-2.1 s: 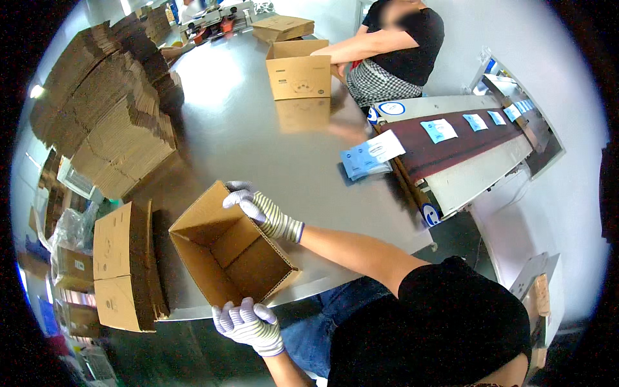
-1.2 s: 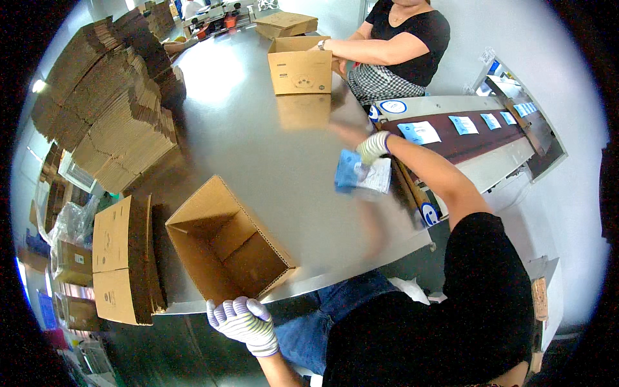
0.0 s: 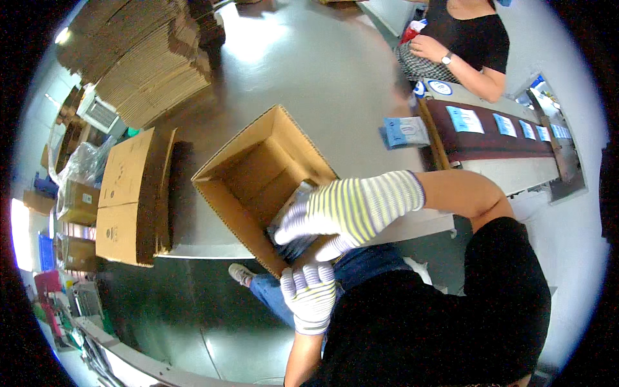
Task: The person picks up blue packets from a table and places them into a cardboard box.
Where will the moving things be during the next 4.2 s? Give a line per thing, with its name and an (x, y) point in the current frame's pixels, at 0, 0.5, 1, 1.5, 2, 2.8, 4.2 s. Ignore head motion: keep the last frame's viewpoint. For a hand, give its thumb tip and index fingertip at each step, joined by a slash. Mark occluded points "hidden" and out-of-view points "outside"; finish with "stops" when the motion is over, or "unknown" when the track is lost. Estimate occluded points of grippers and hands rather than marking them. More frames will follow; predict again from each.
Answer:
bunch of blue packets: (406, 132) (406, 132) (406, 132) (406, 132) (400, 145) (271, 201) (280, 200)
left hand: (321, 267)/(319, 263) (317, 262)/(309, 259) (313, 257)/(302, 255) (315, 255)/(303, 259) (317, 255)/(306, 253) (329, 265)/(323, 256) (314, 260)/(306, 255)
right hand: (323, 262)/(284, 240) (403, 122)/(402, 106) (414, 110)/(412, 100) (409, 114)/(406, 102) (401, 147)/(404, 140) (293, 214)/(280, 203) (473, 116)/(474, 112)

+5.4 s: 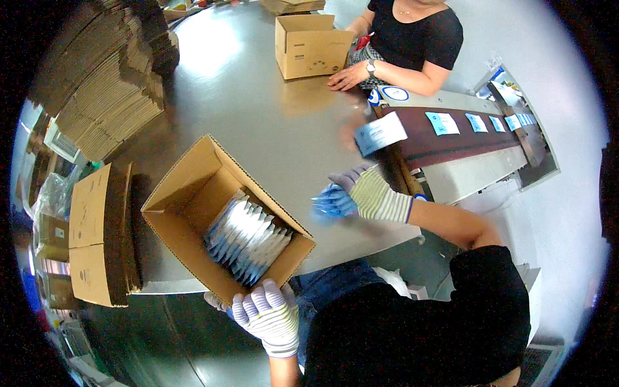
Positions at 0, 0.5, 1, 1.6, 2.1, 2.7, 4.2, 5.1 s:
open cardboard box: (226, 221) (189, 236) (207, 235) (205, 231) (202, 226) (191, 229) outside outside
folding cardboard box: (95, 237) (95, 237) (95, 237) (95, 237) (95, 237) (95, 237) (95, 237) (159, 277)
bunch of blue packets: (339, 200) (226, 251) (217, 215) (216, 207) (206, 202) (206, 185) hidden hidden
left hand: (279, 284)/(269, 281) (288, 288)/(282, 285) (278, 281)/(269, 278) (276, 275)/(262, 270) (275, 270)/(263, 264) (268, 266)/(258, 265) (165, 292)/(147, 278) (161, 385)/(142, 363)
right hand: (346, 205)/(336, 182) (249, 269)/(209, 217) (254, 215)/(221, 187) (238, 207)/(226, 189) (221, 203)/(199, 186) (206, 212)/(204, 206) (221, 216)/(211, 190) (222, 179)/(227, 89)

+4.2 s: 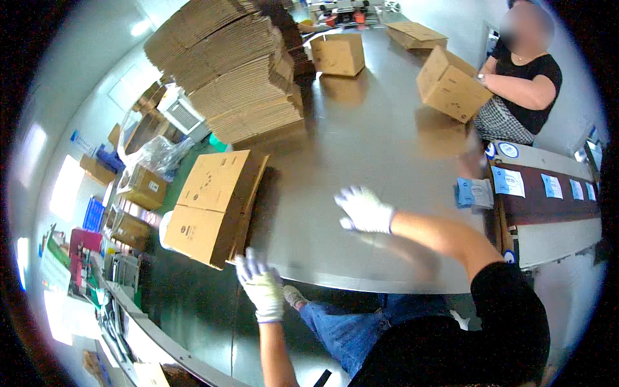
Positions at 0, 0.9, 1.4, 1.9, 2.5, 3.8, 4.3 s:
folding cardboard box: (211, 206) (312, 259) (356, 269) (372, 260) (361, 256) (344, 238) (348, 221)
left hand: (270, 269)/(260, 252) (267, 334)/(255, 312) (255, 324)/(255, 304) (342, 343)/(351, 317) (331, 291)/(313, 266) (275, 287)/(254, 275) (340, 276)/(328, 268)
right hand: (344, 222)/(341, 198) (380, 195)/(399, 130) (416, 230)/(396, 234) (376, 272)/(368, 270) (376, 260)/(370, 240) (345, 288)/(337, 261) (370, 212)/(370, 204)

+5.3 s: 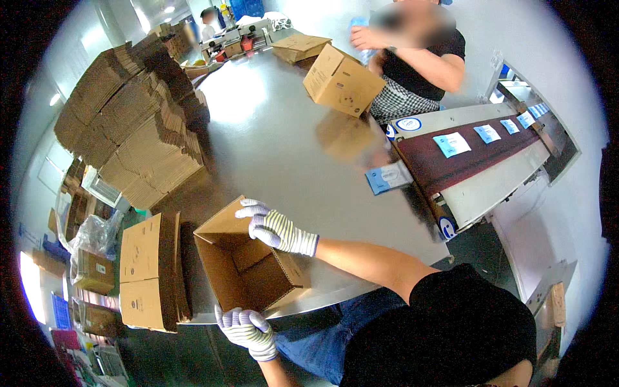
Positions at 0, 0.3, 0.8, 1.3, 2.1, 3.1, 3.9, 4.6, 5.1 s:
bunch of blue packets: (389, 178) (389, 178) (389, 178) (389, 178) (389, 178) (349, 226) (282, 286) (287, 289) (287, 289)
left hand: (255, 312)/(255, 319) (256, 313)/(254, 318) (257, 313)/(255, 319) (248, 309)/(249, 315) (246, 316)/(248, 319) (286, 308)/(273, 310) (310, 322)/(300, 324) (302, 311)/(291, 321) (295, 313)/(285, 320)
right hand: (253, 234)/(254, 234) (252, 230)/(254, 236) (254, 229)/(256, 236) (258, 237)/(243, 225) (378, 152)/(378, 145) (356, 241)/(344, 208) (318, 325)/(288, 320) (333, 264)/(327, 246) (356, 193)/(355, 181)

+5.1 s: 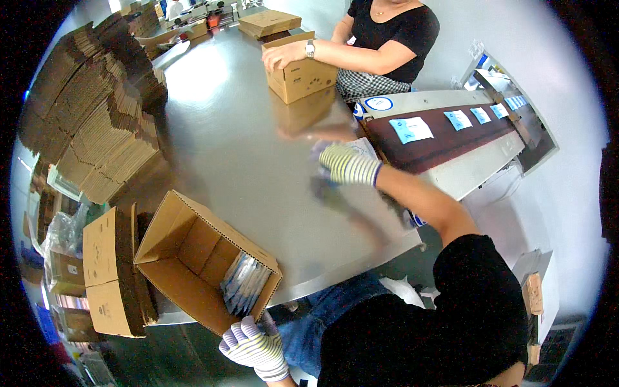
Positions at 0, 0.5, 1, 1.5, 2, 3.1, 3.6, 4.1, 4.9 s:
folding cardboard box: (208, 261) (207, 259) (218, 250) (221, 254) (217, 250) (214, 257) (212, 257) (214, 254) (215, 252)
bunch of blue packets: (356, 153) (352, 158) (335, 235) (191, 270) (231, 265) stops
bunch of blue packets: hidden hidden hidden (358, 159) (358, 159) (358, 159) (357, 156) (354, 233) (357, 242)
left hand: (260, 312)/(250, 320) (260, 310)/(248, 319) (270, 308)/(256, 315) (278, 315)/(269, 324) (281, 316)/(271, 325) (269, 312)/(259, 319) stops
right hand: (322, 175)/(320, 162) (357, 148)/(354, 139) (344, 242)/(338, 217) (216, 282)/(193, 270) (256, 317)/(238, 309) (360, 136)/(359, 127) (364, 149)/(360, 136) (352, 245)/(340, 207) (364, 255)/(349, 225)

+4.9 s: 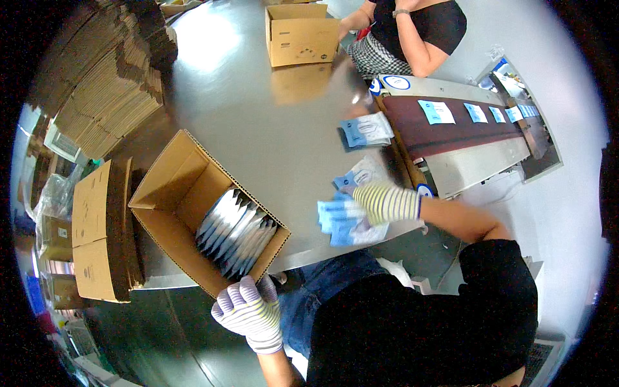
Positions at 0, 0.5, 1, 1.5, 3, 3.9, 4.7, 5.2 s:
folding cardboard box: (207, 213) (206, 214) (208, 214) (206, 219) outside stops
folding cardboard box: (98, 232) (98, 232) (98, 232) (98, 232) (98, 232) (121, 238) (232, 252) (242, 235)
bunch of blue packets: (352, 215) (335, 220) (338, 208) (323, 208) hidden hidden hidden hidden
left hand: (259, 273)/(247, 280) (260, 276)/(248, 281) (267, 274)/(249, 281) (270, 283)/(260, 288) (201, 289)/(184, 280) (146, 380)/(123, 357) (230, 363)/(167, 315) (200, 314)/(221, 291)
right hand: (357, 229)/(345, 197) (354, 228)/(336, 201) (329, 214)/(327, 176) (326, 181)/(320, 174) (225, 196)/(216, 168) (247, 204)/(247, 166) (265, 259)/(276, 241) (273, 208)/(248, 222)

